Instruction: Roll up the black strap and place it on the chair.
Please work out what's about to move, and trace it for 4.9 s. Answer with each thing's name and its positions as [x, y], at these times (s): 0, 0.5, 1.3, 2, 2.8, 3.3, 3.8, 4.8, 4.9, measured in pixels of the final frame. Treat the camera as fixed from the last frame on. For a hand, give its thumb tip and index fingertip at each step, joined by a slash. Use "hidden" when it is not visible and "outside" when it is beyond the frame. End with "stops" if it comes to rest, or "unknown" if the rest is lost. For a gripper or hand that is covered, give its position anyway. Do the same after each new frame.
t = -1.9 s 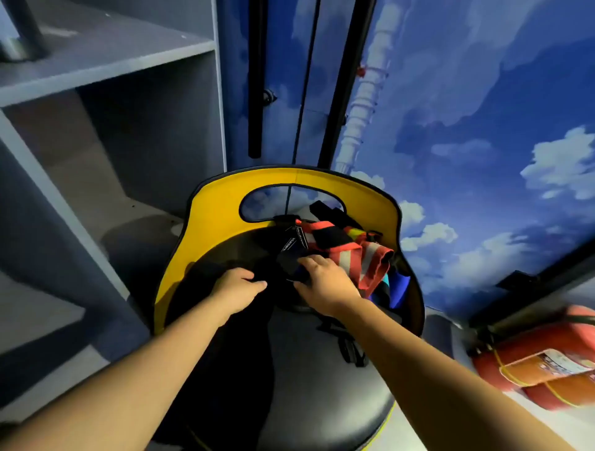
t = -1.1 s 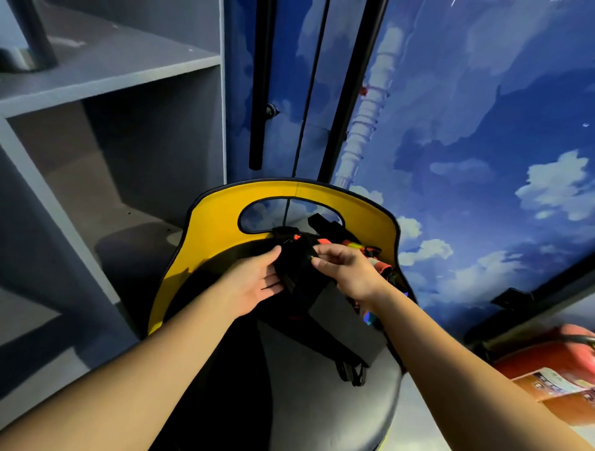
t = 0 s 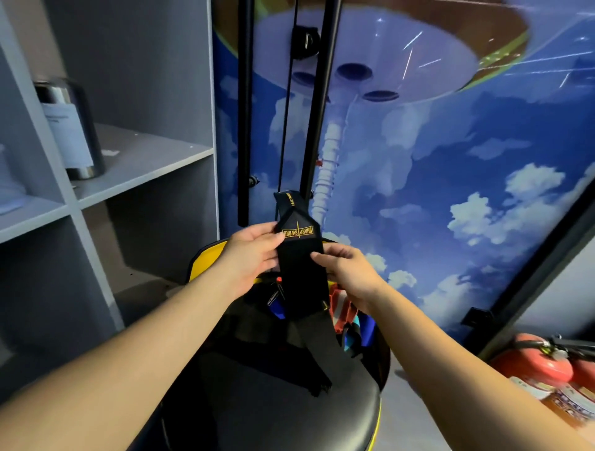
black strap with yellow logo: [305, 288] [318, 296] [295, 360] [272, 366] [246, 356] [253, 356] [274, 339] [270, 328] [269, 327]
red striped wrist wraps: [340, 309] [340, 309] [340, 309] [340, 309] [315, 296] [317, 302] [316, 309] [310, 310] [310, 308]
left hand: [282, 239]/[280, 225] [302, 222]/[308, 212] [287, 271]/[294, 265] [269, 316]/[265, 304] [235, 317]/[229, 309] [243, 319]/[243, 309] [266, 301]/[265, 294] [261, 294]/[261, 289] [260, 293]/[261, 288]
right hand: [312, 255]/[305, 253] [330, 221]/[322, 215] [313, 266]/[308, 268] [287, 318]/[288, 315] [315, 306]/[317, 283] [307, 341]/[295, 316] [318, 287]/[317, 276] [312, 269]/[315, 268] [313, 268]/[311, 264]

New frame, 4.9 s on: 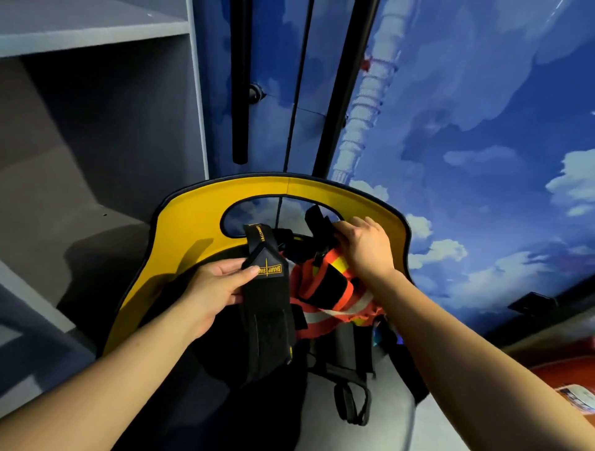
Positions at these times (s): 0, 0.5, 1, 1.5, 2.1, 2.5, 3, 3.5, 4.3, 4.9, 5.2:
black strap with yellow logo: [270, 321] [264, 332] [256, 335] [257, 337] [252, 333] [257, 325] [259, 302] [270, 283] hidden hidden hidden
black strap with yellow logo: [324, 231] [327, 254] [301, 252] [293, 258] [307, 254] [353, 227] [417, 161] [492, 123] hidden hidden hidden
red striped wrist wraps: [330, 290] [340, 301] stops
left hand: [259, 270]/[260, 261] [252, 280]/[249, 269] [249, 288]/[243, 275] [250, 288]/[240, 275] [245, 282]/[233, 268] [244, 259]/[242, 241] [241, 209]/[246, 188] [250, 152]/[247, 127] unknown
right hand: [338, 234]/[336, 227] [335, 288]/[323, 266] [308, 269]/[310, 258] [304, 266]/[292, 246] [315, 260]/[311, 239] [355, 216]/[357, 204] [423, 104]/[428, 98] outside unknown

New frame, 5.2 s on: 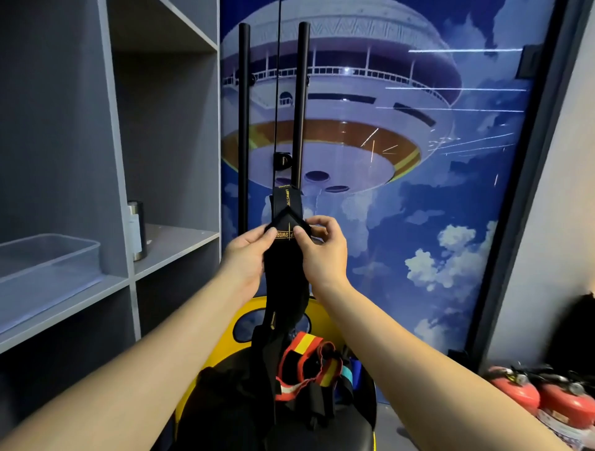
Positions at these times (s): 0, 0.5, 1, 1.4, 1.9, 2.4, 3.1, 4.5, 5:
black strap with yellow logo: [277, 307] [284, 308] [281, 305] [276, 323] [280, 370] [267, 400] [241, 411] [252, 434] [252, 440]
black strap with yellow logo: [288, 274] [293, 299] [283, 305] [278, 323] [282, 370] [267, 400] [241, 411] [244, 441] [242, 449]
left hand: [276, 233]/[279, 223] [272, 222]/[283, 214] [262, 229]/[270, 227] [262, 245]/[270, 241] [261, 294]/[263, 289] [248, 346]/[245, 341] [226, 361]/[226, 355] outside outside
right hand: [295, 226]/[305, 220] [280, 225]/[275, 230] [289, 223]/[288, 225] [298, 244]/[296, 242] [289, 283]/[286, 285] [273, 336]/[273, 339] [257, 356]/[254, 349] outside outside

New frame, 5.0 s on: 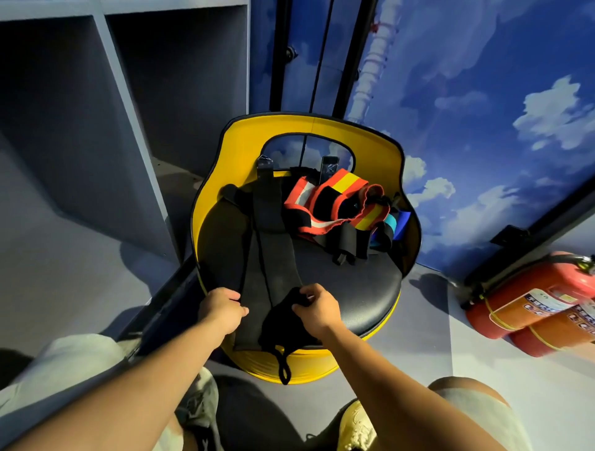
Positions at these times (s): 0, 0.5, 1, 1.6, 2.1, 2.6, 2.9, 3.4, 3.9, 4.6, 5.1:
black strap with yellow logo: [264, 265] [268, 266] [270, 259] [272, 260] [273, 262] [275, 262] [274, 262] [274, 259] [275, 255] [273, 256] [275, 250]
left hand: [246, 312]/[238, 299] [250, 313]/[247, 300] [253, 310]/[257, 307] [268, 327]/[257, 310] [262, 326]/[255, 314] [276, 340]/[279, 323] [271, 327]/[276, 314] [271, 325]/[269, 325] [269, 317]/[270, 306] [268, 314]/[263, 292] [264, 277]/[257, 281]
right hand: [295, 306]/[301, 292] [302, 296]/[301, 287] [294, 318]/[290, 300] [290, 317]/[290, 303] [288, 338]/[280, 312] [287, 334]/[286, 313] [288, 327]/[288, 315] [283, 339]/[287, 328] [287, 321]/[288, 310] [290, 316]/[289, 293] [289, 281]/[293, 281]

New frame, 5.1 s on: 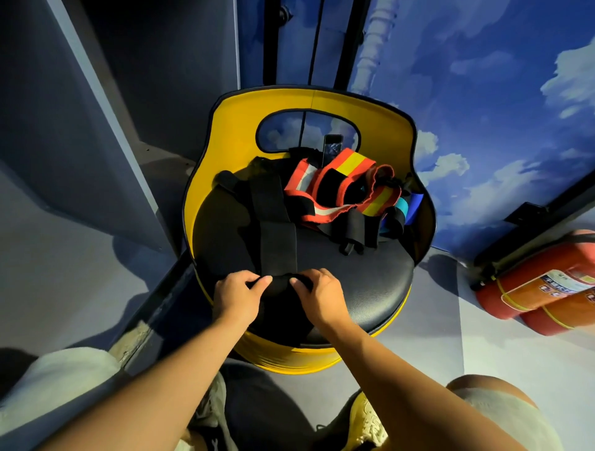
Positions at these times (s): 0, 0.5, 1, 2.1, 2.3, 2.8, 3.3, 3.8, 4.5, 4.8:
black strap with yellow logo: [277, 244] [276, 249] [276, 244] [272, 243] [274, 246] [270, 251] stops
black strap with yellow logo: [277, 244] [276, 249] [276, 244] [272, 243] [274, 246] [270, 251] stops
left hand: [267, 274]/[259, 277] [261, 289]/[258, 275] [262, 264]/[258, 265] [263, 250]/[258, 256] [264, 258]/[258, 261] [263, 272]/[252, 268] [261, 261]/[251, 250] [254, 261]/[246, 255] [256, 263]/[249, 249] [255, 251]/[250, 258]
right hand: [293, 277]/[298, 276] [296, 288]/[300, 277] [289, 283]/[293, 266] [290, 260]/[295, 257] [291, 275]/[296, 255] [289, 266]/[294, 260] [290, 276]/[292, 256] [283, 265]/[286, 265] [286, 262]/[284, 249] [282, 251]/[286, 255]

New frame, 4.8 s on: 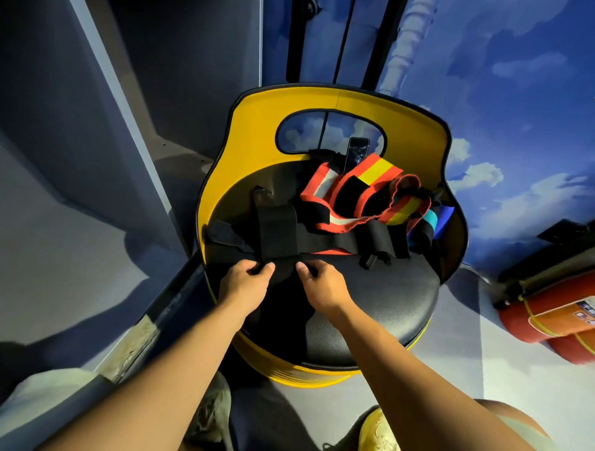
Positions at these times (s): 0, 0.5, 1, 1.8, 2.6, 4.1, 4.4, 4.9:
black strap with yellow logo: [282, 260] [282, 256] [278, 255] [288, 239] [333, 217] [351, 224] [349, 206] [337, 188]
black strap with yellow logo: [282, 260] [282, 256] [278, 255] [288, 239] [333, 217] [359, 211] [353, 202] [343, 186]
left hand: [270, 261]/[265, 268] [279, 272]/[264, 248] [270, 249]/[265, 271] [282, 221]/[276, 225] [322, 230]/[319, 195] [343, 237]/[339, 203] [336, 220]/[328, 195] [319, 182]/[304, 165]
right hand: [300, 263]/[303, 265] [296, 278]/[299, 254] [290, 255]/[299, 257] [301, 226]/[292, 228] [353, 211]/[349, 207] [392, 182]/[387, 180] [388, 186]/[387, 164] [361, 210]/[369, 191]

